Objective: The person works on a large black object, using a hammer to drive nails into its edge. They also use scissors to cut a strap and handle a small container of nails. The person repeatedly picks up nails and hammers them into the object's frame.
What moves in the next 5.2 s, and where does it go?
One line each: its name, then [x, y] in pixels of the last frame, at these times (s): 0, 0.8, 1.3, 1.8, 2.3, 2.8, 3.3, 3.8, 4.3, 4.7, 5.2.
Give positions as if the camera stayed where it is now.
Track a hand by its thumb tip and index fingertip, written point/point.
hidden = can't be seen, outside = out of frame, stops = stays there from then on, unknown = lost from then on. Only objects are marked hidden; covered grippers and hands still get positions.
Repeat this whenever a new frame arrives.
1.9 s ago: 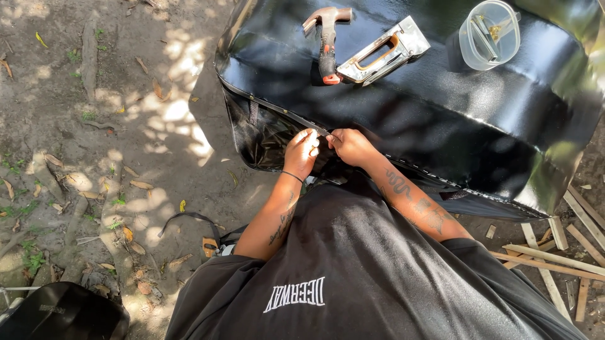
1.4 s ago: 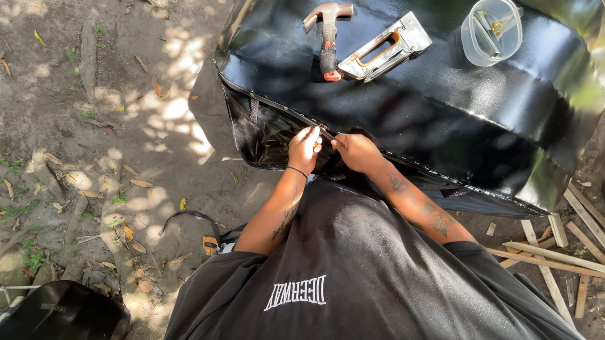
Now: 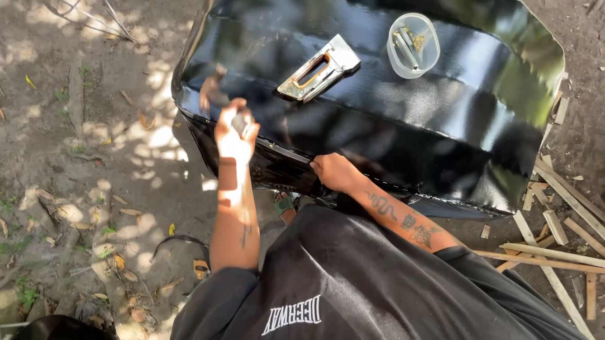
claw hammer with black and orange handle: [225, 102] [261, 180] [258, 189] [279, 168] [282, 167] [327, 131] [372, 100] stops
left hand: [239, 105]/[246, 102] [278, 176]/[281, 184] [273, 183]/[275, 188] [291, 168]/[287, 168] [295, 165]/[292, 169] [335, 148]/[329, 148] [378, 107]/[346, 107] [236, 162]/[235, 153] [298, 161]/[300, 157] [304, 162]/[305, 160] [306, 161]/[307, 161]
right hand: [315, 163]/[319, 175] [312, 163]/[321, 174] [315, 165]/[323, 175] [314, 165]/[323, 178] [312, 167]/[321, 179] [326, 171]/[329, 171] [315, 161]/[323, 171] [316, 166]/[317, 170] [318, 163]/[319, 170] [319, 164]/[321, 174] [321, 167]/[321, 176]

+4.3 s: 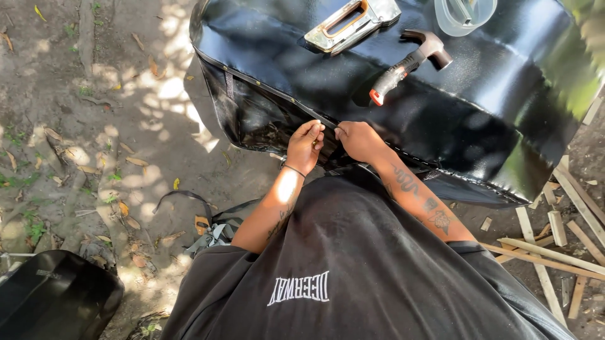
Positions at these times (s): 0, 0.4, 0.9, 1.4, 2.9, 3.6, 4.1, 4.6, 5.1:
claw hammer with black and orange handle: [408, 64] [408, 64] [408, 64] [408, 64] [405, 70] [320, 155] [320, 160] [334, 149] [327, 167]
long black trim strap: [327, 123] [328, 124] [330, 127] [340, 135] [360, 136] stops
left hand: [318, 126]/[320, 122] [323, 128]/[324, 125] [326, 127]/[326, 127] [329, 123]/[329, 126] [393, 68]/[357, 84] [339, 154]/[337, 153] [335, 153]/[337, 154] [350, 148]/[349, 152] [337, 152]/[335, 156]
right hand: [339, 129]/[339, 137] [340, 130]/[340, 141] [342, 133]/[341, 143] [353, 141]/[351, 149] [375, 152]/[381, 157] stops

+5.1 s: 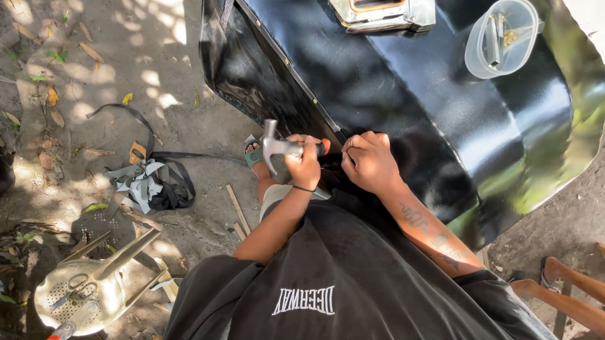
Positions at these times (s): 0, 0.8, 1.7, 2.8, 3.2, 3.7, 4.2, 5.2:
claw hammer with black and orange handle: [291, 148] [295, 138] [421, 94] [420, 92] [420, 92] [420, 92] [420, 92] [316, 157]
long black trim strap: [336, 127] [334, 127] [338, 133] [341, 139] [343, 141] [346, 150] [362, 160] [367, 170]
left hand: [308, 137]/[304, 140] [315, 134]/[314, 138] [429, 97]/[392, 93] [330, 139]/[332, 138] [335, 138]/[335, 138] [345, 137]/[340, 141] [346, 134]/[341, 141] [338, 171]/[338, 162]
right hand: [345, 154]/[353, 164] [343, 151]/[352, 163] [332, 161]/[334, 169] [348, 150]/[341, 155] [351, 153]/[344, 165] [352, 160]/[350, 171] [377, 181]/[367, 192] [380, 184]/[373, 201]

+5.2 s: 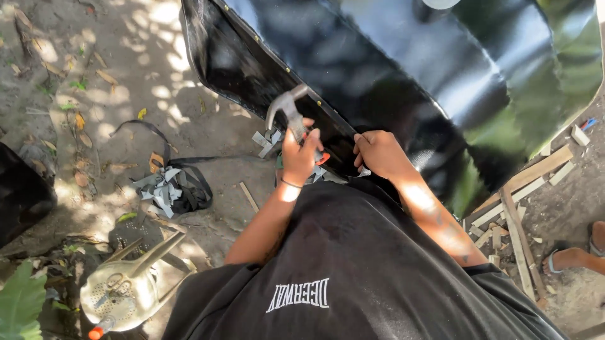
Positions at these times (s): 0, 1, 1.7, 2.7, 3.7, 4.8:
claw hammer with black and orange handle: [299, 126] [308, 137] [317, 133] [399, 79] [403, 68] [403, 68]
long black trim strap: [344, 127] [343, 128] [342, 128] [342, 127] [349, 129] [353, 142]
left hand: [316, 132]/[316, 123] [319, 138]/[323, 145] [326, 140]/[323, 144] [406, 90]/[387, 92] [319, 131]/[330, 125] [348, 135]/[347, 137]
right hand: [358, 139]/[354, 157] [355, 142]/[351, 161] [355, 142]/[350, 160] [355, 141]/[350, 154] [360, 138]/[357, 154] [359, 149]/[363, 168]

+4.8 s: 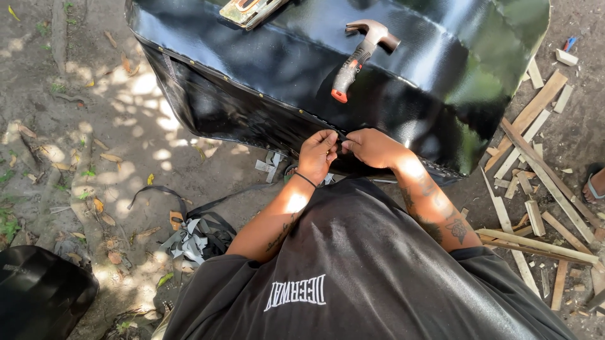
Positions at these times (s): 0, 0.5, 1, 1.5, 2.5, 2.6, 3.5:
claw hammer with black and orange handle: [358, 59] [358, 59] [358, 59] [358, 59] [307, 166] [311, 165] [327, 177]
long black trim strap: [340, 138] [361, 148] [357, 146] [374, 143] stops
left hand: [335, 134]/[334, 136] [337, 135]/[335, 139] [334, 134]/[333, 137] [306, 124]/[315, 129] [320, 168]/[318, 167] [324, 169]/[322, 168] [348, 173]/[340, 175]
right hand: [347, 142]/[357, 157] [376, 158]/[377, 167] [379, 164]/[390, 168] [396, 158]/[401, 162] [391, 159]/[399, 164] stops

